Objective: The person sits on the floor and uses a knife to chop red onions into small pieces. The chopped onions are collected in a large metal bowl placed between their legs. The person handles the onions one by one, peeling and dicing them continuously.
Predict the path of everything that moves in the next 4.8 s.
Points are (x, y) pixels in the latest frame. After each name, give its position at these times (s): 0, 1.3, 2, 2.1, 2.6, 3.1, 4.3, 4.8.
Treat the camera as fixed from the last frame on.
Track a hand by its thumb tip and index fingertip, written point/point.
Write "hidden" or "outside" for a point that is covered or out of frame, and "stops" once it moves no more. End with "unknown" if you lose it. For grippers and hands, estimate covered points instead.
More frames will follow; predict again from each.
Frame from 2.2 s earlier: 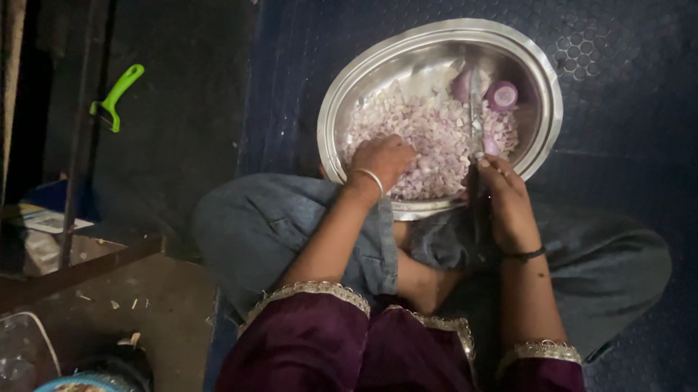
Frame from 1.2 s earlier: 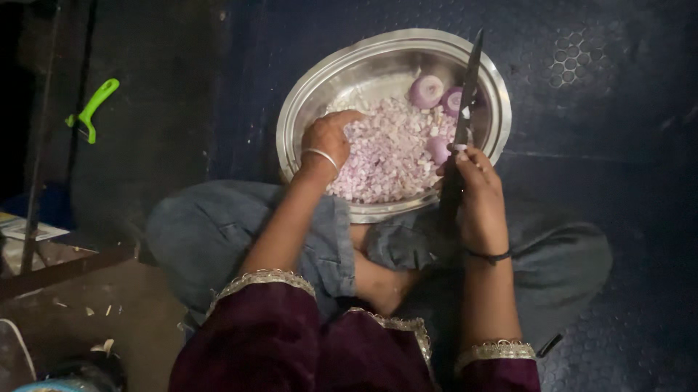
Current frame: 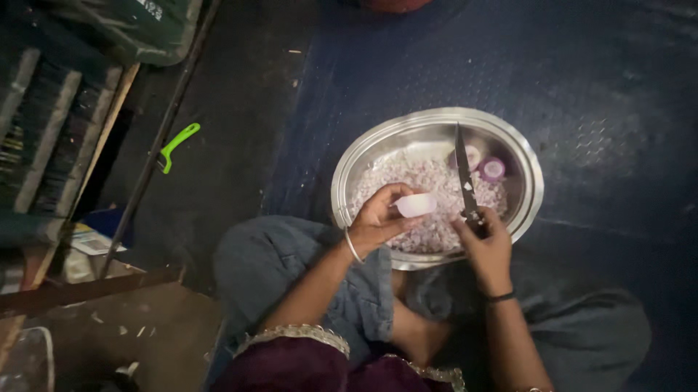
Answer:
kitchen knife with dark handle: (470, 201) (462, 227) (447, 236) (445, 237) (465, 217) (449, 231) stops
peeled red onion half: (416, 205) (440, 232) (447, 226) (447, 223) (445, 228) (445, 226) (451, 237) (458, 241)
left hand: (414, 225)/(411, 198) (432, 249)/(445, 224) (431, 246)/(441, 231) (431, 245)/(441, 229) (433, 248)/(448, 228) (436, 246)/(444, 223) (437, 250)/(443, 234) (443, 251)/(453, 237)
right hand: (456, 218)/(465, 222) (443, 250)/(468, 242) (443, 247)/(456, 248) (443, 246)/(455, 248) (436, 254)/(464, 240) (443, 245)/(449, 242) (440, 254)/(446, 247) (441, 251)/(450, 245)

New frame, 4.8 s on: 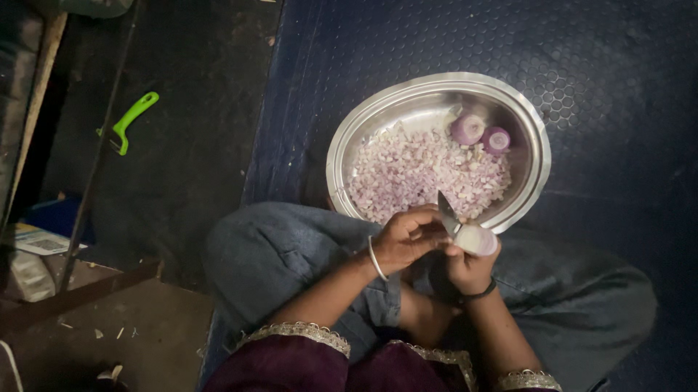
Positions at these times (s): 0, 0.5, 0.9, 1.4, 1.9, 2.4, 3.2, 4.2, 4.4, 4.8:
kitchen knife with dark handle: (452, 221) (425, 203) (429, 208) (407, 222) (402, 205) (406, 210) (412, 223) (406, 220) (401, 229) (408, 202)
peeled red onion half: (472, 240) (415, 207) (422, 212) (388, 196) (397, 200) (399, 200) (390, 196) (405, 210) (387, 199) (418, 214)
left hand: (448, 242)/(458, 225) (402, 185)/(422, 193) (409, 175)/(432, 203) (378, 175)/(389, 176) (383, 177)/(406, 185) (382, 179)/(401, 180) (361, 168)/(392, 177) (367, 179)/(405, 195) (353, 172)/(390, 184) (406, 178)/(417, 192)
right hand: (446, 242)/(453, 232) (435, 222)/(434, 202) (440, 231)/(443, 209) (413, 264)/(421, 239) (405, 246)/(418, 221) (408, 253)/(424, 229) (417, 264)/(429, 236) (411, 268)/(423, 237) (410, 273)/(420, 244) (414, 257)/(425, 231)

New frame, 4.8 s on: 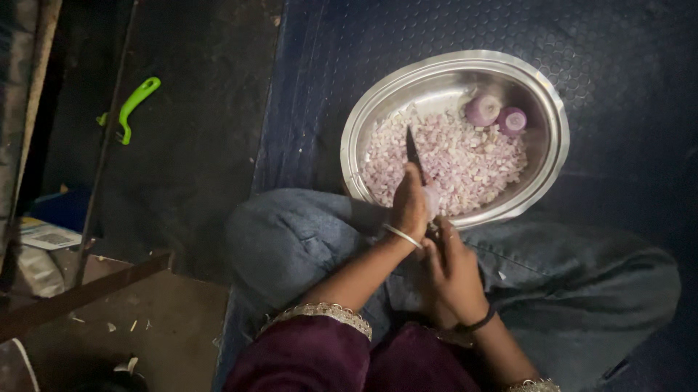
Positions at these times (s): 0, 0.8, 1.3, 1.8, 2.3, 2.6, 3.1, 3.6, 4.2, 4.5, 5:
kitchen knife with dark handle: (422, 187) (473, 190) (452, 186) (422, 196) (445, 178) (427, 192) (425, 195) (440, 177) (431, 181) (416, 192) (435, 178)
peeled red onion half: (430, 200) (425, 189) (437, 203) (423, 195) (433, 202) (428, 201) (421, 194) (425, 198) (422, 197) (415, 199) (430, 188)
left hand: (417, 164)/(429, 179) (420, 167)/(426, 174) (433, 184)/(440, 185) (414, 173)/(419, 174) (428, 187)/(431, 191) (421, 195)/(422, 190) (393, 163)/(413, 169) (396, 167)/(426, 187) (395, 169)/(417, 184) (389, 173)/(401, 171) (436, 186)/(437, 168)
right hand: (429, 243)/(439, 217) (474, 216)/(476, 204) (430, 219)/(456, 205) (429, 215)/(439, 227) (422, 217)/(453, 201) (425, 220)/(438, 216) (425, 216)/(439, 223) (422, 214)/(451, 205) (422, 216)/(443, 209) (422, 215)/(434, 221) (439, 205)/(439, 210)

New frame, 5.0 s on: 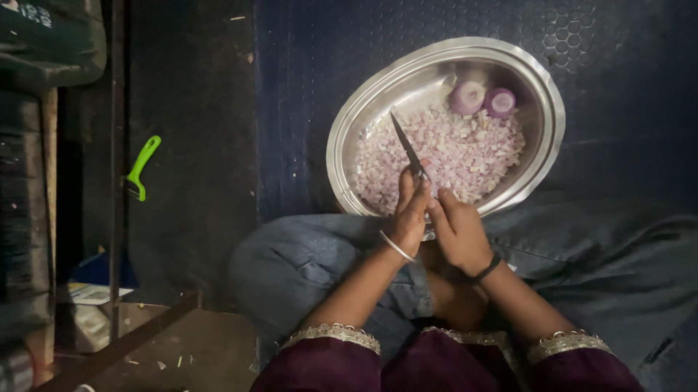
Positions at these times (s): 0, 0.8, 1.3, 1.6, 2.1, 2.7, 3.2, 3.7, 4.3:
kitchen knife with dark handle: (422, 176) (436, 171) (436, 171) (434, 166) (415, 182) (415, 181) (434, 169) (417, 175) (417, 179)
right hand: (430, 203)/(434, 207) (425, 204)/(452, 199) (424, 205)/(451, 196) (430, 208)/(450, 202) (428, 210)/(438, 211) (423, 206)/(437, 212) (420, 204)/(451, 193) (423, 207)/(439, 206) (423, 202)/(439, 214)

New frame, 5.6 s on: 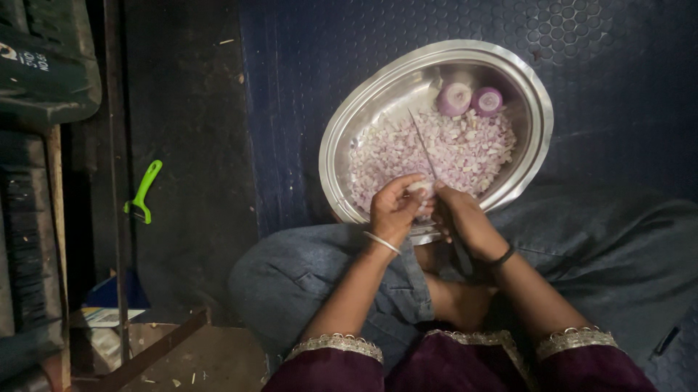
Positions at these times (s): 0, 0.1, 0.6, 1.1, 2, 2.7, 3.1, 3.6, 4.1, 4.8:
peeled red onion half: (421, 189) (423, 191) (426, 189) (425, 192) (429, 191) (433, 201) (433, 195) (426, 189) (431, 193) (439, 192)
left hand: (423, 193)/(423, 178) (424, 194)/(425, 180) (421, 189)/(422, 177) (425, 193)/(429, 180) (424, 195)/(424, 181) (422, 200)/(431, 189) (422, 197)/(424, 188) (420, 195)/(421, 181) (424, 195)/(429, 184) (429, 203)/(433, 187)
right hand: (442, 184)/(436, 211) (442, 183)/(435, 211) (449, 182)/(448, 216) (447, 186)/(445, 217) (449, 185)/(450, 220) (431, 204)/(447, 208) (437, 199)/(446, 219) (448, 192)/(449, 221) (437, 197)/(437, 205) (445, 198)/(440, 209)

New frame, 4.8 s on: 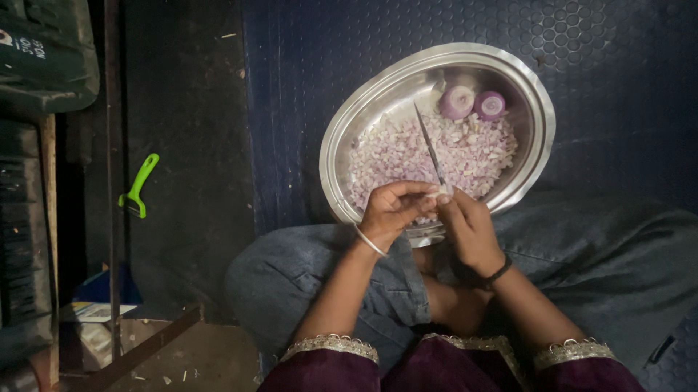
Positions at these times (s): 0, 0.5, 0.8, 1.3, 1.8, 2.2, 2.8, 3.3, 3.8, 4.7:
right hand: (445, 198)/(439, 210) (451, 196)/(441, 218) (450, 198)/(441, 214) (446, 199)/(435, 206) (442, 194)/(438, 198) (442, 195)/(445, 219) (445, 198)/(439, 218) (438, 204)/(434, 208) (445, 200)/(443, 231) (444, 197)/(442, 222)

